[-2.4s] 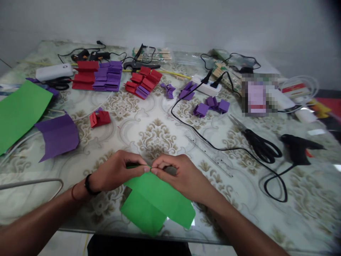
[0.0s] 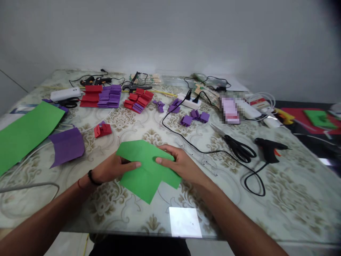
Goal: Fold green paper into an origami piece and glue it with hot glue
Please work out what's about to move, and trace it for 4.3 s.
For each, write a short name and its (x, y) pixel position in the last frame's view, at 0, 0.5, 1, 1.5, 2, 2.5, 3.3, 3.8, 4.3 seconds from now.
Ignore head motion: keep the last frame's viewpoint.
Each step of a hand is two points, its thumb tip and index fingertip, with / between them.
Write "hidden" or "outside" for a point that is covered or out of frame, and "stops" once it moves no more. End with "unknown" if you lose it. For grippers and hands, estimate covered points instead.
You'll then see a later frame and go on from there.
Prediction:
folded green origami paper: (146, 168) (136, 149) (152, 171) (153, 178) (153, 181) (150, 175) (149, 168) (148, 167) (148, 171)
left hand: (142, 163)/(143, 160) (116, 135)/(118, 125) (139, 175)/(152, 163) (143, 182)/(151, 166) (144, 181)/(157, 173) (143, 173)/(141, 161) (141, 165)/(140, 160) (138, 159)/(138, 159) (133, 154)/(135, 147)
right hand: (156, 158)/(154, 155) (152, 162)/(160, 171) (165, 168)/(159, 152) (170, 153)/(163, 150) (164, 158)/(172, 158) (165, 161)/(165, 167) (159, 156)/(170, 161) (157, 153)/(160, 144) (160, 154)/(157, 150)

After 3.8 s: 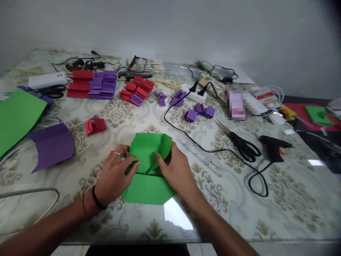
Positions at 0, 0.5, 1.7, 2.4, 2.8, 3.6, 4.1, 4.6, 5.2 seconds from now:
folded green origami paper: (148, 169) (148, 175) (151, 168) (148, 173) (148, 178) (155, 192) (153, 193) (155, 191) (156, 191)
left hand: (137, 161)/(137, 160) (132, 155)/(133, 146) (130, 163)/(135, 142) (124, 160)/(131, 151) (126, 175)/(140, 156) (147, 188)/(155, 173) (145, 190)/(156, 174) (143, 194)/(156, 177) (156, 197)/(171, 183)
right hand: (158, 154)/(161, 143) (162, 156)/(159, 150) (164, 147)/(156, 139) (165, 165)/(164, 151) (197, 186)/(162, 157) (166, 182)/(157, 172) (164, 194)/(157, 174) (163, 210)/(162, 179) (164, 200)/(164, 178)

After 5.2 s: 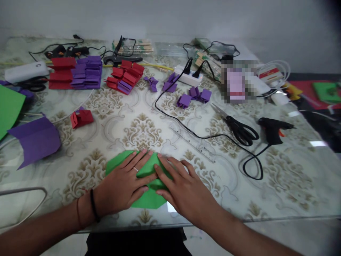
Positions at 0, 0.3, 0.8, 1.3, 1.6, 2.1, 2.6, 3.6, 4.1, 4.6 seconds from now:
folded green origami paper: (147, 180) (146, 179) (144, 179) (142, 180) (142, 182) (140, 190) (140, 187) (140, 186) (133, 176) (132, 174)
left hand: (146, 186)/(160, 171) (147, 186)/(160, 170) (145, 185)/(157, 168) (146, 193)/(161, 175) (148, 195)/(164, 181) (143, 192)/(154, 184) (141, 185)/(148, 165) (144, 190)/(155, 170) (139, 176)/(144, 156) (139, 172)/(144, 150)
right hand: (154, 188)/(154, 167) (168, 195)/(164, 173) (164, 204)/(153, 188) (166, 160)/(157, 155) (141, 155)/(136, 148) (148, 159)/(149, 153) (156, 166)/(149, 162) (162, 164)/(150, 152) (168, 155)/(153, 142) (156, 159)/(146, 150)

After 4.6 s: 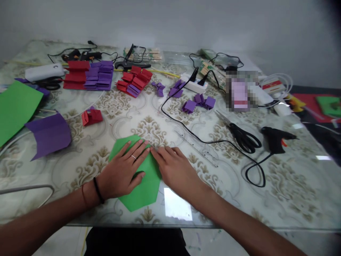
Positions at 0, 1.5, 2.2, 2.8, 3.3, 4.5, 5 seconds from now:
folded green origami paper: (136, 173) (139, 186) (141, 208) (150, 169) (143, 173) (143, 179) (146, 181)
left hand: (144, 172)/(150, 150) (145, 171)/(155, 158) (140, 175)/(152, 150) (139, 152)/(137, 148) (140, 156)/(139, 153) (142, 170)/(151, 167) (132, 148)/(141, 154)
right hand: (160, 161)/(151, 151) (166, 180)/(162, 174) (165, 179)/(165, 163) (163, 149)/(162, 147) (158, 154)/(156, 156) (159, 163)/(152, 163) (156, 163)/(151, 157)

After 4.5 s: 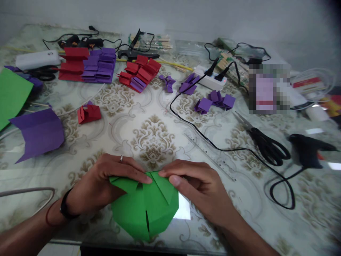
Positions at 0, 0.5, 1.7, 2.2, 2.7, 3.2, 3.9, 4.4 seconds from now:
folded green origami paper: (145, 201) (149, 201) (149, 214) (151, 217) (153, 206) (154, 196) (159, 170) (157, 173)
left hand: (145, 186)/(156, 184) (132, 159)/(143, 164) (149, 184)/(146, 185) (150, 183)/(145, 186) (149, 182)/(144, 184) (149, 183)/(149, 167) (148, 174)/(142, 151) (149, 171)/(144, 150)
right hand: (167, 177)/(157, 178) (161, 175)/(156, 167) (148, 180)/(154, 182) (151, 176)/(152, 181) (153, 175)/(163, 187) (156, 178)/(174, 184) (169, 161)/(166, 147) (167, 158)/(168, 144)

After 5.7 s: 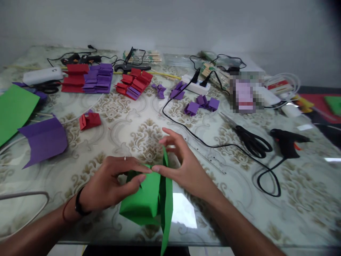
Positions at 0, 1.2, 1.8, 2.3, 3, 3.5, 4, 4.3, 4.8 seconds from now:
folded green origami paper: (150, 196) (145, 205) (138, 207) (145, 168) (141, 181) (135, 169) (136, 173) (144, 183) (145, 185)
left hand: (146, 175)/(154, 176) (148, 170)/(147, 180) (147, 171)/(147, 181) (139, 162)/(137, 139) (144, 171)/(140, 146) (136, 157)/(133, 140) (136, 170)/(140, 165) (144, 177)/(147, 157) (146, 177)/(159, 164)
right hand: (151, 166)/(160, 130) (147, 173)/(152, 182) (148, 185)/(156, 192) (161, 159)/(169, 170) (149, 168)/(166, 179) (160, 163)/(160, 147) (159, 170)/(154, 147) (164, 163)/(164, 140) (169, 172)/(169, 159)

